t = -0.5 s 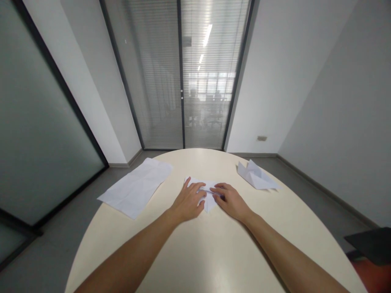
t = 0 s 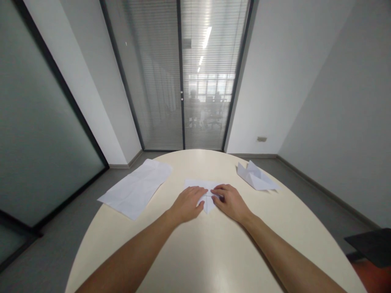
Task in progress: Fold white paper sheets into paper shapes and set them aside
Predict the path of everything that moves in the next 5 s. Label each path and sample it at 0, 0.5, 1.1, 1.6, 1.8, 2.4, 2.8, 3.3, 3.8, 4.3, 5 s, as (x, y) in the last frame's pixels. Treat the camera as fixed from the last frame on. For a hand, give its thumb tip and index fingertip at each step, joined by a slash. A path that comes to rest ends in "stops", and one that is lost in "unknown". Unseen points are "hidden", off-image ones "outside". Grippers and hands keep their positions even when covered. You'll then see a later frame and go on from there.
white folded paper sheet: (208, 195) (209, 194) (206, 189) (206, 188) (206, 187) (208, 182) (208, 187) stops
left hand: (204, 203)/(209, 192) (210, 213)/(208, 192) (207, 202)/(208, 193) (202, 199)/(205, 191) (200, 194)/(203, 190) (194, 185)/(196, 184) (192, 183)/(192, 180) (192, 189)/(191, 182) (191, 191)/(193, 184) (197, 194)/(196, 193) (204, 201)/(200, 193)
right hand: (214, 196)/(210, 192) (218, 193)/(214, 192) (210, 203)/(206, 194) (214, 195)/(208, 193) (215, 195)/(209, 192) (224, 184)/(220, 181) (226, 182)/(225, 176) (227, 189)/(223, 179) (226, 189)/(226, 178) (227, 188)/(224, 184) (224, 189)/(222, 188)

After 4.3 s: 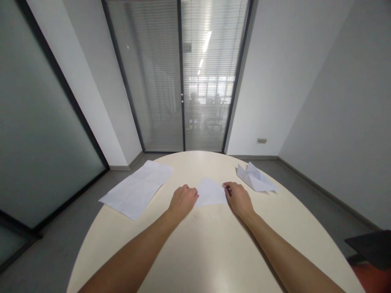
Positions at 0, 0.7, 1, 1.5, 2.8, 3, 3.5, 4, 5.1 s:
left hand: (197, 195)/(196, 195) (204, 202)/(201, 194) (202, 196)/(200, 195) (202, 198)/(198, 192) (191, 191)/(194, 188) (191, 192)/(193, 186) (189, 191)/(195, 189) (195, 193)/(196, 194) (190, 192)/(195, 189)
right hand: (227, 190)/(224, 186) (224, 190)/(221, 190) (214, 196)/(216, 187) (219, 196)/(215, 188) (226, 189)/(223, 186) (226, 190)/(225, 187) (226, 191)/(226, 186) (221, 192)/(225, 189) (220, 190)/(224, 191)

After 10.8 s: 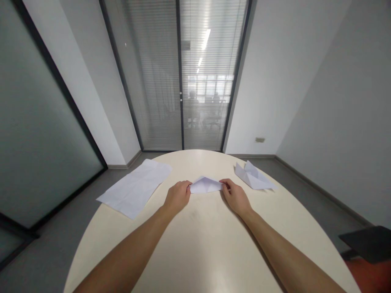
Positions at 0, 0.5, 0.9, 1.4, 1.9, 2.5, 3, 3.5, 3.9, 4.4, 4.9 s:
white folded paper sheet: (205, 186) (205, 185) (205, 185) (205, 186) (205, 187) (205, 188) (206, 185) (206, 183) (204, 186) (203, 189) (205, 197)
left hand: (189, 188)/(192, 187) (189, 187)/(192, 186) (189, 187)/(193, 186) (189, 188)/(193, 186) (189, 188)/(193, 186) (189, 188)/(194, 186) (192, 187)/(197, 184) (202, 193)/(205, 190) (203, 195)/(204, 195) (202, 196)/(202, 204) (204, 202)/(206, 189)
right hand: (223, 185)/(220, 184) (223, 186)/(220, 183) (223, 185)/(220, 183) (223, 185)/(219, 183) (222, 187)/(219, 183) (222, 186)/(218, 183) (222, 185)/(217, 179) (213, 193)/(205, 183) (208, 199)/(203, 181) (213, 198)/(203, 185) (207, 209)/(201, 191)

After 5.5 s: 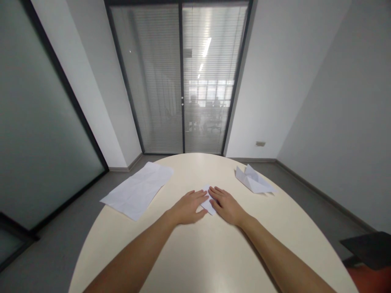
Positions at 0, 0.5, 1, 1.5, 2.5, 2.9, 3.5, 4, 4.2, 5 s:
left hand: (207, 211)/(211, 197) (208, 211)/(212, 199) (206, 205)/(208, 196) (203, 198)/(205, 196) (198, 193)/(196, 197) (196, 195)/(197, 192) stops
right hand: (212, 201)/(206, 191) (212, 201)/(205, 192) (212, 201)/(204, 197) (210, 205)/(204, 198) (218, 193)/(215, 190) (220, 194)/(214, 187) (219, 195)/(213, 191) (217, 196)/(212, 193) (217, 195)/(212, 193) (217, 195)/(215, 193)

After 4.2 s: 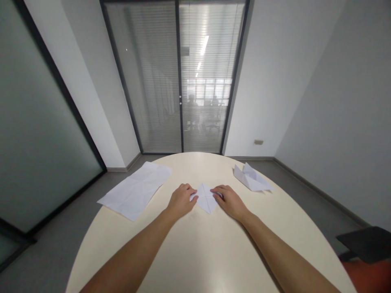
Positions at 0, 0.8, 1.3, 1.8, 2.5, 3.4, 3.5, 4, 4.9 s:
left hand: (197, 195)/(197, 193) (197, 195)/(197, 193) (196, 195)/(197, 192) (200, 198)/(204, 187) (202, 199)/(203, 190) (200, 201)/(201, 197) stops
right hand: (215, 194)/(210, 192) (215, 194)/(213, 192) (215, 194)/(211, 189) (217, 190)/(216, 179) (211, 197)/(206, 195) stops

